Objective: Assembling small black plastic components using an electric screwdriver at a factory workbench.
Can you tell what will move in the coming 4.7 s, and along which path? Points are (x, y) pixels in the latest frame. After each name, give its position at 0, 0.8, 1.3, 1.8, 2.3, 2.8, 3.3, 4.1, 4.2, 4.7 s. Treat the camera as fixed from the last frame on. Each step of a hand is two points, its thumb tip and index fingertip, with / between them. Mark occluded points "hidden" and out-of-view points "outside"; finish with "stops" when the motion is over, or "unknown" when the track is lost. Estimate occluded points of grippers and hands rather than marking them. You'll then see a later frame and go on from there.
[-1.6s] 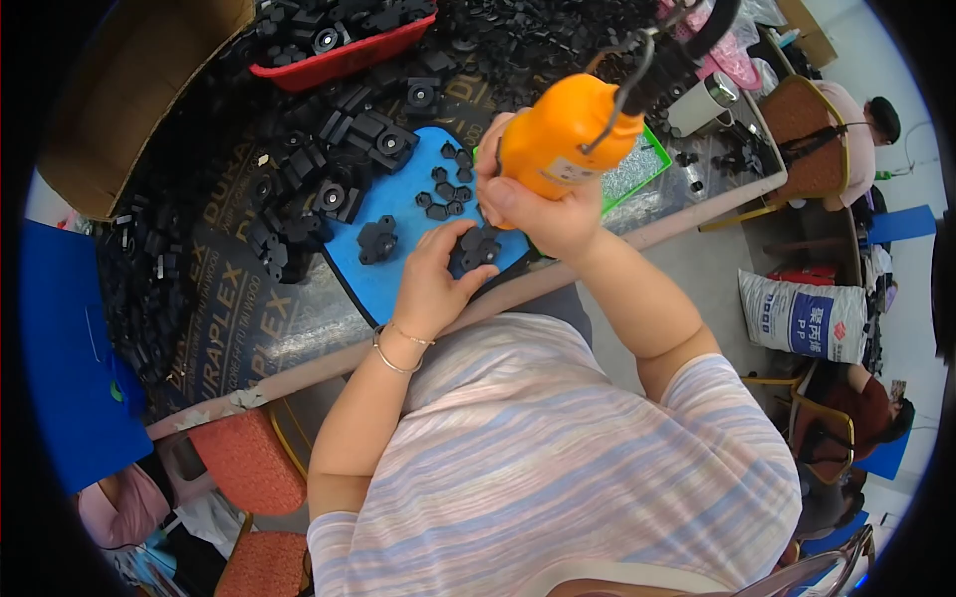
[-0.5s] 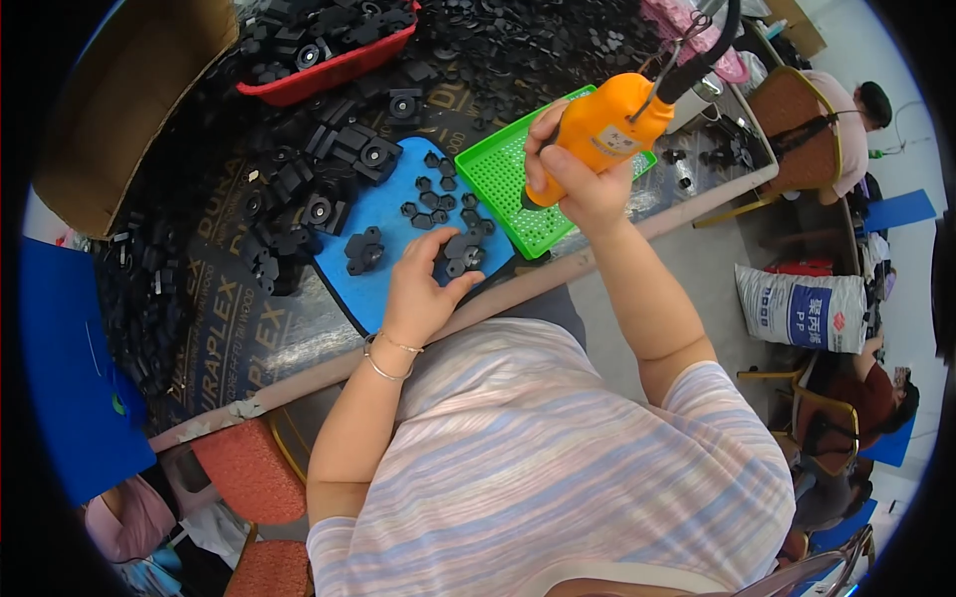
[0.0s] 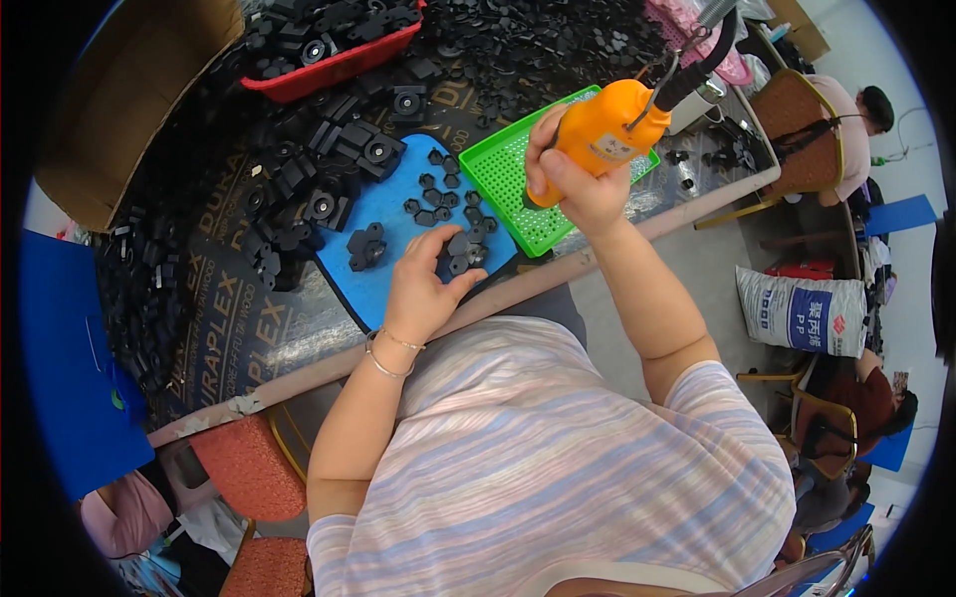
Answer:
orange electric screwdriver: (600, 137) (495, 189) (477, 200) (637, 160) (599, 181) (608, 179) (585, 187) (625, 186) (635, 193) hidden
black plastic component: (466, 251) (440, 272) (436, 267) (432, 261) (378, 246) (125, 104) (145, 98) hidden hidden hidden
left hand: (481, 277)/(458, 232) (478, 265)/(465, 235) (477, 264)/(465, 232) (448, 277)/(424, 237) (383, 259)/(397, 227) (261, 170)/(225, 91) (355, 291)/(332, 289) (238, 194)/(210, 172) (235, 199)/(207, 177) (221, 180)/(214, 175)
right hand: (544, 159)/(544, 136) (421, 270)/(421, 226) (424, 285)/(411, 236) (597, 217)/(559, 164) (566, 223)/(547, 182) (566, 214)/(553, 172) (543, 225)/(530, 185) (590, 229)/(568, 182) (604, 237)/(580, 190) unknown

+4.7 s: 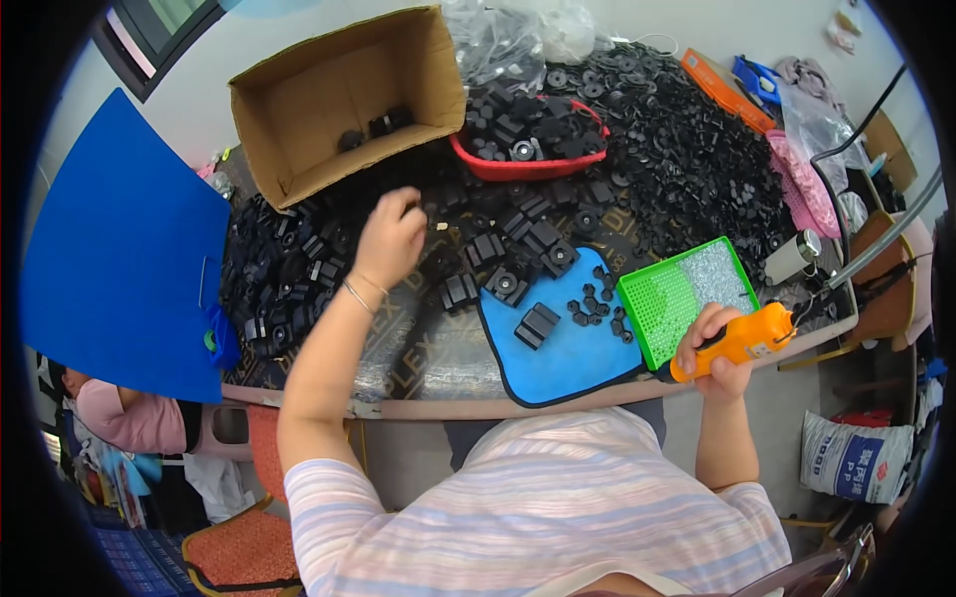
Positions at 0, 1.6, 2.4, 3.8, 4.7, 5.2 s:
orange electric screwdriver: hidden (734, 321) (738, 322) (756, 269) stops
black plastic component: (505, 285) (505, 285) (505, 285) (505, 285) (506, 290) (386, 130)
handful of black plastic components: hidden hidden hidden (517, 231) (502, 217) (394, 91)
left hand: (417, 221)/(414, 214) (380, 209)/(422, 174) (491, 247)/(482, 197) (484, 289)/(468, 229) (516, 308)/(504, 274) (409, 150)/(385, 136)

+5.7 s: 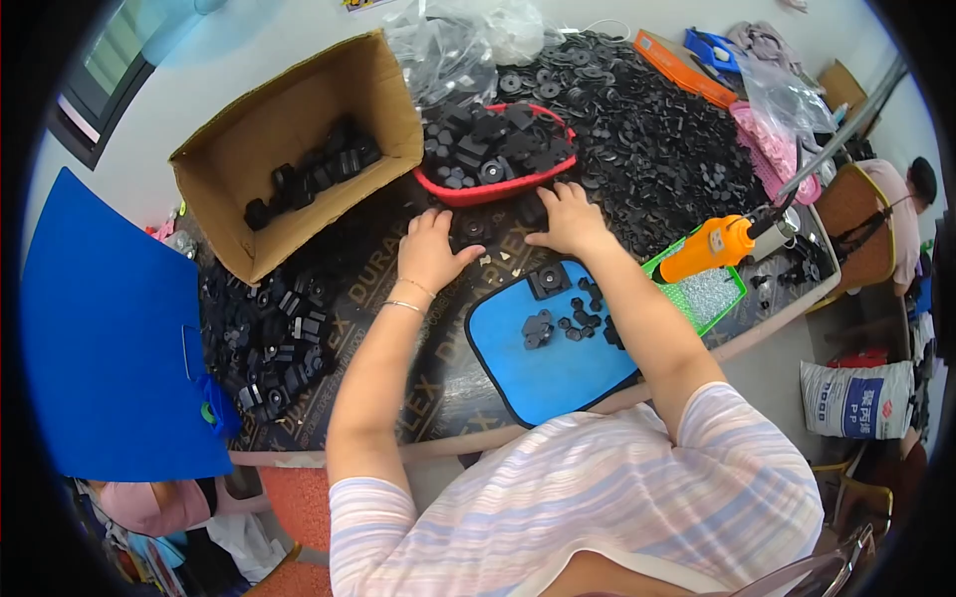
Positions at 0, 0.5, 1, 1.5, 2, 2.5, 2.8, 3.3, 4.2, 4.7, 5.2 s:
orange electric screwdriver: (710, 248) (710, 248) (710, 248) (710, 248) (710, 248) (710, 248) (710, 248) (717, 264) (787, 264) (795, 295) (811, 306)
black plastic component: (538, 328) (538, 328) (538, 328) (540, 299) (479, 312) hidden hidden hidden hidden hidden hidden
left hand: (476, 249)/(450, 215) (385, 201)/(366, 169) (528, 346)/(515, 296) (540, 308)/(539, 270) (464, 275)/(464, 263) (312, 216)/(315, 198) (361, 278)/(364, 259) (600, 319)/(605, 297) (627, 311)/(630, 295) (671, 311)/(678, 279) (652, 300)/(661, 273)
right hand: (531, 238)/(544, 189) (532, 242)/(524, 212) (484, 176)/(487, 141) (556, 227)/(547, 204) (525, 241)/(526, 201) (495, 283)/(477, 253) (415, 239)/(440, 144) (683, 303)/(721, 250) (754, 274)/(759, 252) (754, 312)/(768, 276) (766, 324)/(780, 294)

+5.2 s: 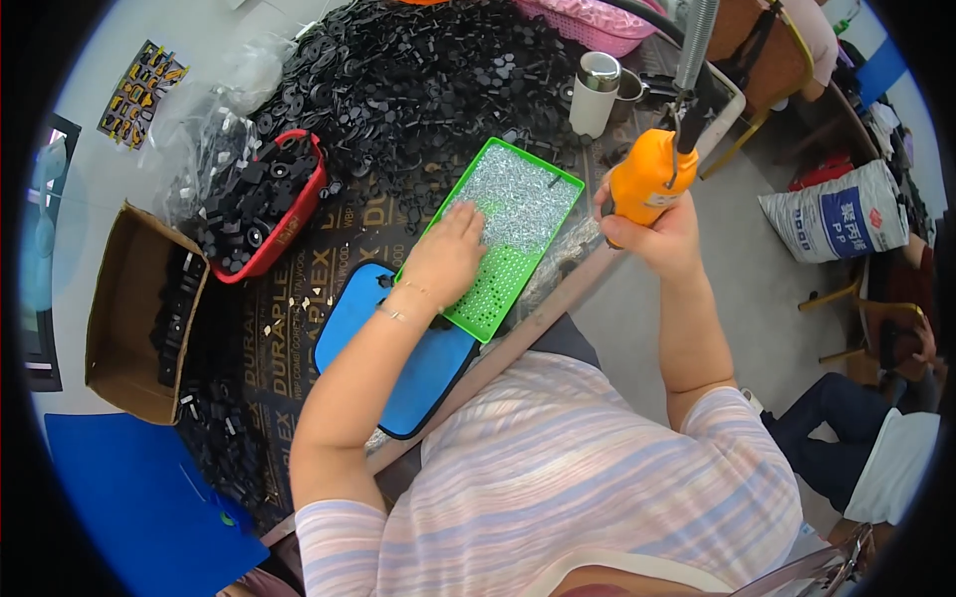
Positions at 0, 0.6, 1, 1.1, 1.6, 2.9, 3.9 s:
orange electric screwdriver: (651, 179) (628, 183) (625, 182) (626, 187) (655, 180) (627, 188) (615, 192)
green screw tray: (496, 237) (488, 240) (487, 237) (491, 239) (470, 223) (486, 239) (493, 244)
left hand: (482, 248)/(479, 214) (502, 327)/(483, 259) (515, 353)/(495, 280) (500, 341)/(476, 273) (478, 327)/(472, 325) (508, 341)/(499, 331) (493, 214)/(492, 217)
right hand: (599, 230)/(606, 179) (585, 239)/(589, 185) (584, 238)/(586, 187) (585, 243)/(588, 192) (600, 227)/(610, 174) (584, 236)/(589, 187) (580, 234)/(588, 187)

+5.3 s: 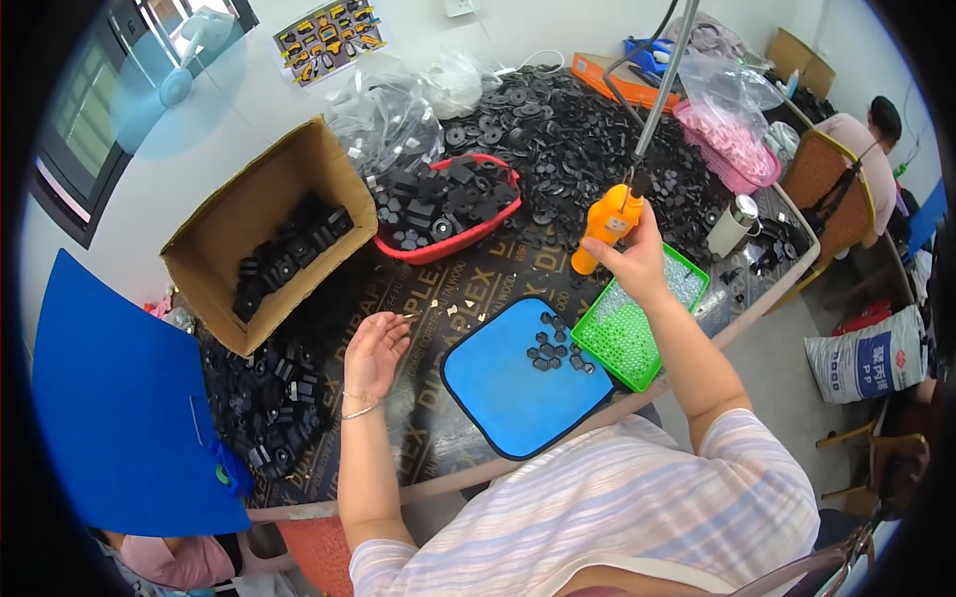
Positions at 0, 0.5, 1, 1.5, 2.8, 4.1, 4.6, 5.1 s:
orange electric screwdriver: (609, 224) (635, 235) (640, 231) (648, 231) (627, 230) (636, 252) stops
red plastic basket: (445, 209) (445, 209) (445, 209) (445, 209) (445, 209) (477, 225) (432, 304) (409, 305)
left hand: (381, 319)/(390, 314) (514, 254)/(511, 248) (499, 172)/(490, 167) (498, 139)/(504, 139) (420, 260)/(425, 262) (473, 265)/(484, 258) (439, 362)/(452, 333) (303, 378)/(267, 372)
right hand: (582, 245)/(608, 201) (598, 259)/(618, 221) (595, 273)/(607, 242) (599, 272)/(612, 242) (581, 268)/(605, 219) (568, 389)/(571, 348) (508, 308)/(492, 293) (485, 297)/(467, 289)

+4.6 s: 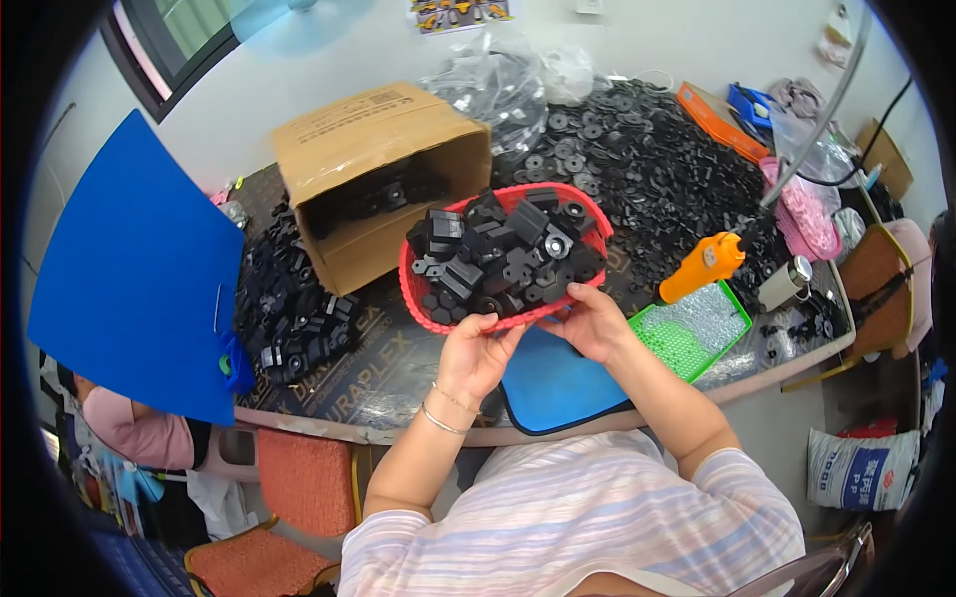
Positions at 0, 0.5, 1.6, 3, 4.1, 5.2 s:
red plastic basket: (505, 257) (483, 250) (282, 103) (566, 173) stops
cardboard box: (381, 182) (381, 182) (320, 149) (365, 142) (371, 143) (369, 154)
black plastic component: hidden hidden hidden (510, 209) (493, 254) hidden
left hand: (490, 315)/(509, 294) (347, 295)/(313, 278) (269, 181)/(274, 179) (292, 194)/(288, 169) (287, 189)/(285, 171) (289, 185)/(286, 166)
right hand: (569, 286)/(558, 270) (553, 269)/(537, 258) (340, 122)/(319, 55) (511, 218)/(510, 193) (492, 295)/(496, 215) (480, 302)/(475, 266)

